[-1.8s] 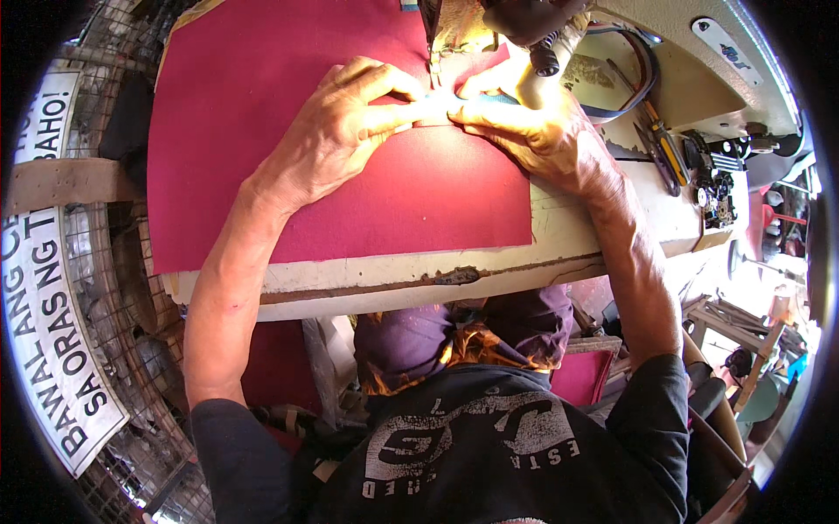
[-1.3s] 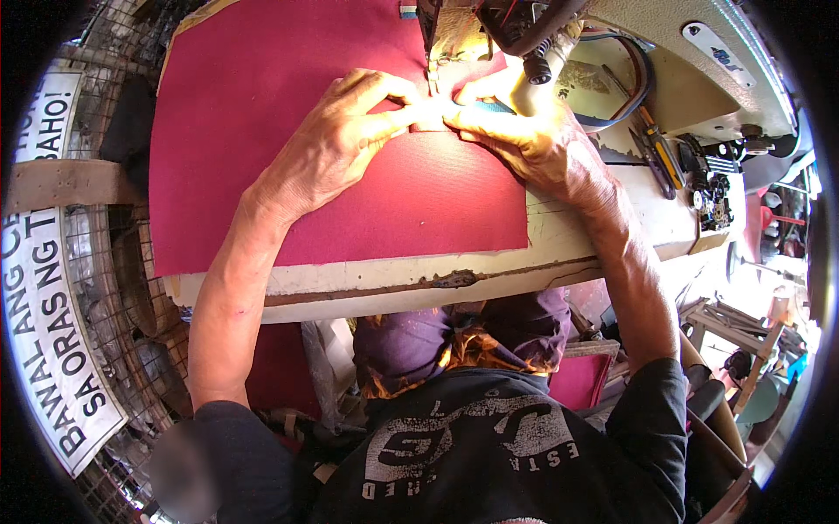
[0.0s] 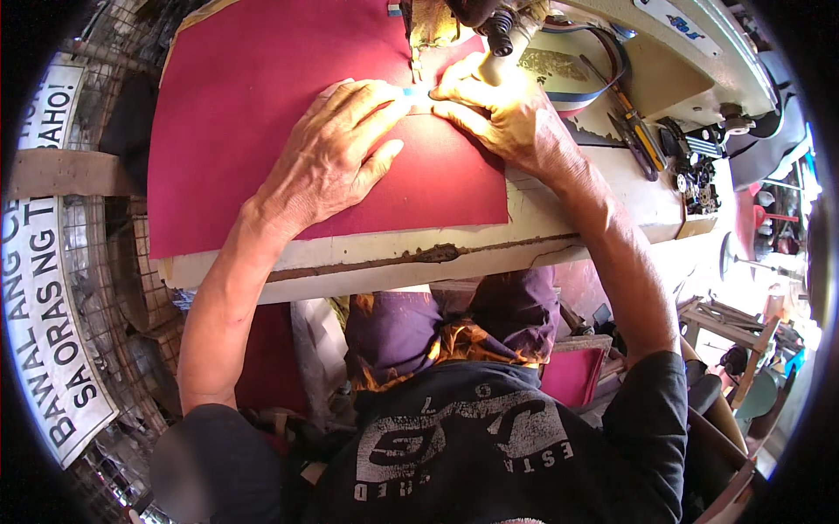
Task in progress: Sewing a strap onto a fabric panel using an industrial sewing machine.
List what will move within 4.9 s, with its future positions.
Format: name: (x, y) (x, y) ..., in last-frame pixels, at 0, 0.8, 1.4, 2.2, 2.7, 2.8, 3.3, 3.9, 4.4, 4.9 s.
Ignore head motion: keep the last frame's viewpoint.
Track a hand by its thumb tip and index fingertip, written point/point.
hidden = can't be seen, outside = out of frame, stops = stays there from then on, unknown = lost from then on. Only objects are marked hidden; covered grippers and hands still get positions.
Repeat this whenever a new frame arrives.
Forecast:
red, white and blue striped strap: (600, 89) (599, 90) (593, 94) (587, 73) (588, 77) (588, 77) (586, 75) (592, 76) stops
right hand: (444, 116)/(440, 95) (458, 115)/(452, 97) (453, 141)/(446, 108) (458, 122)/(437, 80) (457, 132)/(443, 93) (456, 130)/(443, 93) (457, 124)/(451, 91) (453, 80)/(438, 67) (463, 70)/(447, 35) (464, 79)/(447, 41)

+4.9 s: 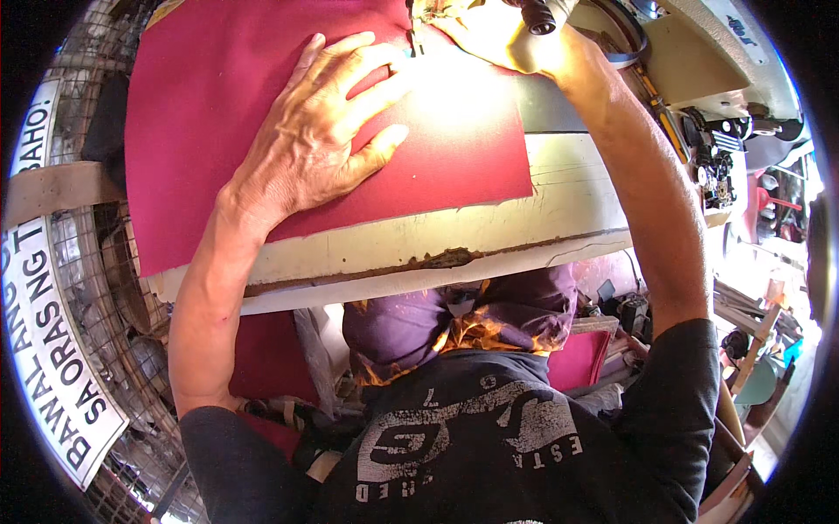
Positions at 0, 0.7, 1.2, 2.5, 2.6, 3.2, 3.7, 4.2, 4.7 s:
magenta fabric panel: (313, 98) (315, 99) (306, 106) (302, 80) (291, 78) (293, 65) (291, 65) (290, 66) (306, 172)
red, white and blue striped strap: (625, 56) (626, 56) (616, 57) (612, 48) (616, 42) (599, 44) (584, 44) (590, 41) outside
right hand: (471, 53)/(450, 11) (471, 50)/(457, 13) (475, 114)/(460, 81) unknown

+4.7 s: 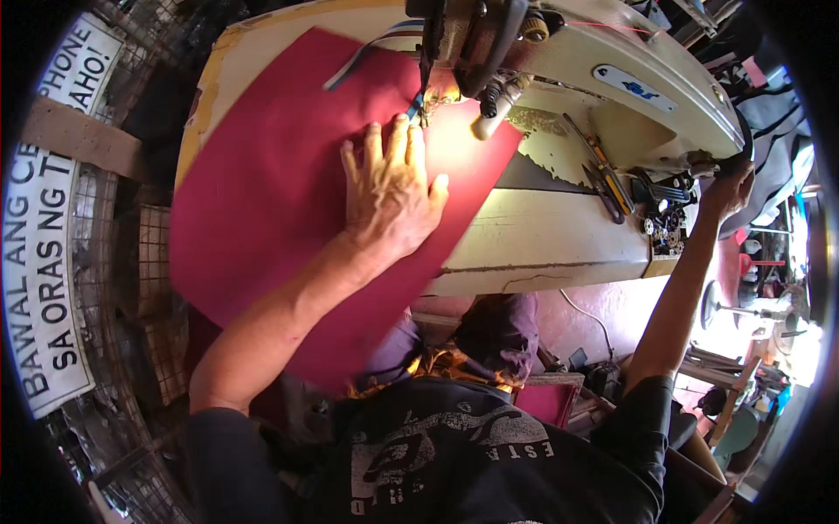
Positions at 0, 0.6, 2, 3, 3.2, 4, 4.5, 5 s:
magenta fabric panel: (330, 196) (390, 225) (386, 213) (388, 204) (384, 197) (379, 192) (376, 193) (379, 206)
red, white and blue striped strap: (393, 31) (363, 4) (410, 66) (408, 37) (408, 38) outside stops
black sewing machine handwheel: (742, 144) (741, 150) (741, 150) (741, 150) (741, 150) (748, 125) (754, 161) (743, 153)
left hand: (433, 175)/(412, 126) (407, 160)/(420, 138) (409, 141)/(413, 133) (395, 165)/(417, 138) (398, 171)/(420, 136) (407, 152)/(417, 121) (403, 155)/(421, 119) (406, 148)/(420, 118)
right hand: (751, 163)/(741, 151) (498, 180)/(496, 166) (466, 137)/(471, 120) (438, 160)/(431, 132) (515, 210)/(511, 180) (724, 78)/(719, 91) (730, 198)/(744, 185) (745, 126)/(744, 118)

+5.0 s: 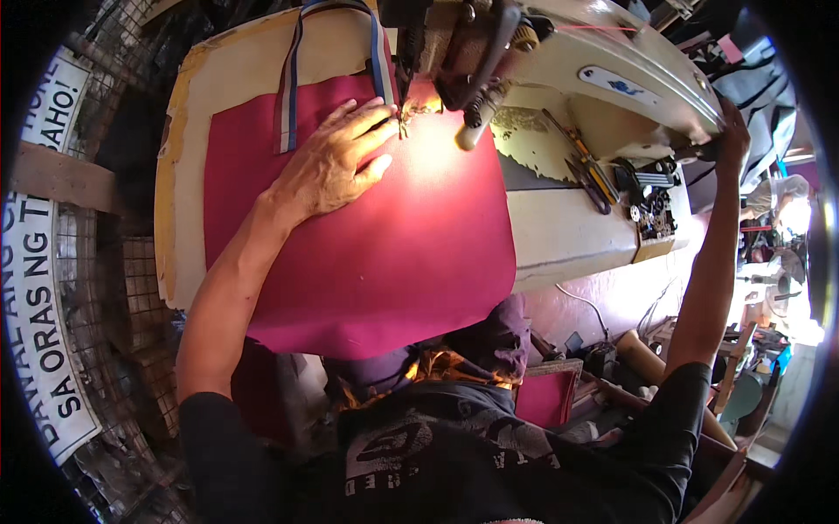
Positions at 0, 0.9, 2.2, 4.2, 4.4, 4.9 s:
magenta fabric panel: (363, 220) (359, 218) (463, 220) (456, 202) (456, 198) (454, 194)
red, white and blue striped strap: (343, 4) (385, 44) (193, 190) (204, 202) (199, 205) (197, 204)
black sewing machine handwheel: (724, 131) (726, 123) (732, 151) hidden (727, 116) (727, 116)
left hand: (386, 158)/(397, 126) (387, 157)/(397, 125) (392, 166)/(389, 150) (389, 180)/(396, 132) (391, 179)/(394, 127) (391, 175)/(397, 120)
right hand: (725, 105)/(723, 96) (707, 96)/(698, 81) (591, 170)/(587, 133) unknown

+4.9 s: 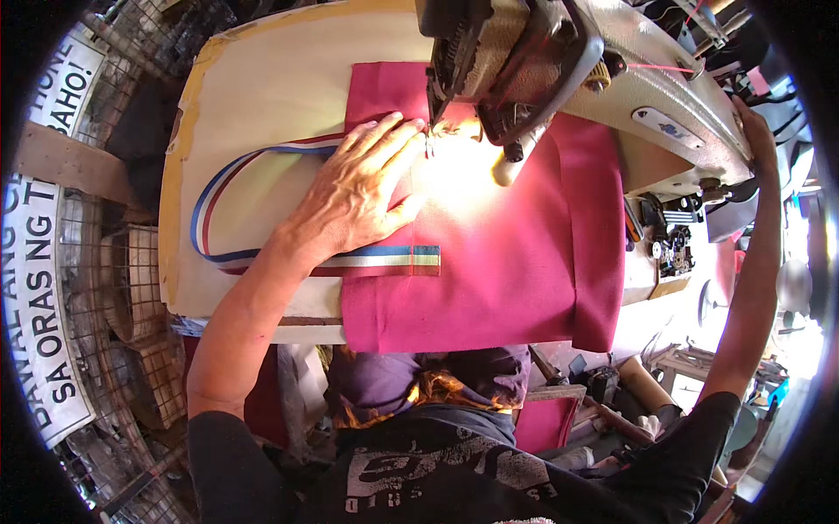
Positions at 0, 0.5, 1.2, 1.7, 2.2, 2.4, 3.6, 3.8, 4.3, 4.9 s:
magenta fabric panel: (478, 220) (478, 219) (473, 210) (420, 119) (422, 117) (422, 113) (426, 104) stops
red, white and blue striped strap: (203, 210) (201, 204) (307, 177) (431, 378) (454, 370) (458, 369) (462, 373) stops
black sewing machine handwheel: (751, 151) (749, 161) (747, 166) (747, 166) (747, 166) (746, 159) (744, 145) (747, 147) (760, 182) (755, 172)
left hand: (413, 195)/(424, 136) (417, 185)/(421, 134) (398, 78)/(392, 65) (328, 154)/(322, 142) (418, 208)/(424, 166) (420, 217)/(424, 166) (420, 197)/(418, 136) stops
right hand: (736, 104)/(729, 101) (759, 140)/(758, 129) (612, 288)/(633, 256) (532, 132)/(531, 111) (467, 201)/(449, 166) (470, 206)/(459, 179) (730, 95)/(729, 90) (733, 107)/(727, 91) (742, 203)/(754, 190) (748, 142)/(744, 126)

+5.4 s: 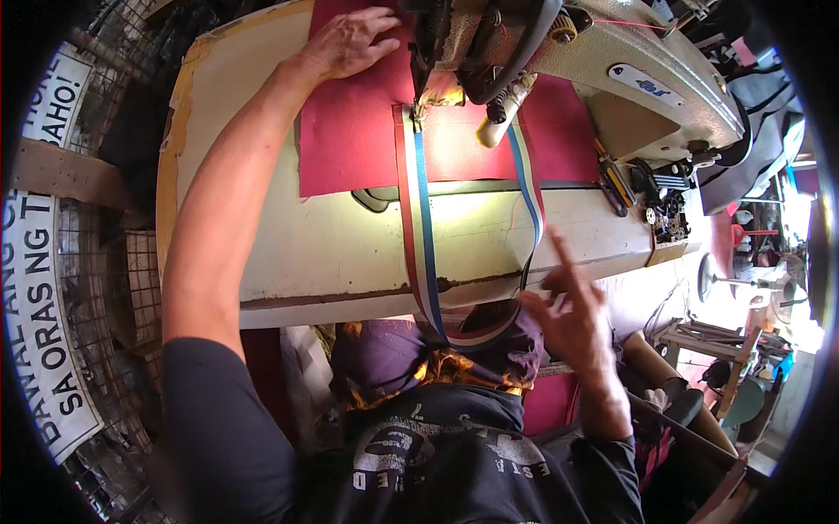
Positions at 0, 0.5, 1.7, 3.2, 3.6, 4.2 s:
magenta fabric panel: (409, 81) (327, 137) (343, 147) (330, 122) stops
red, white and blue striped strap: (461, 338) (508, 138) (567, 128) (573, 120) stops
left hand: (378, 47)/(377, 37) (302, 202)/(264, 160) (415, 190)/(416, 133) (405, 177)/(409, 122) stops
right hand: (553, 292)/(559, 245) (533, 142)/(522, 112) (479, 181)/(480, 151) (631, 195)/(646, 172) stops

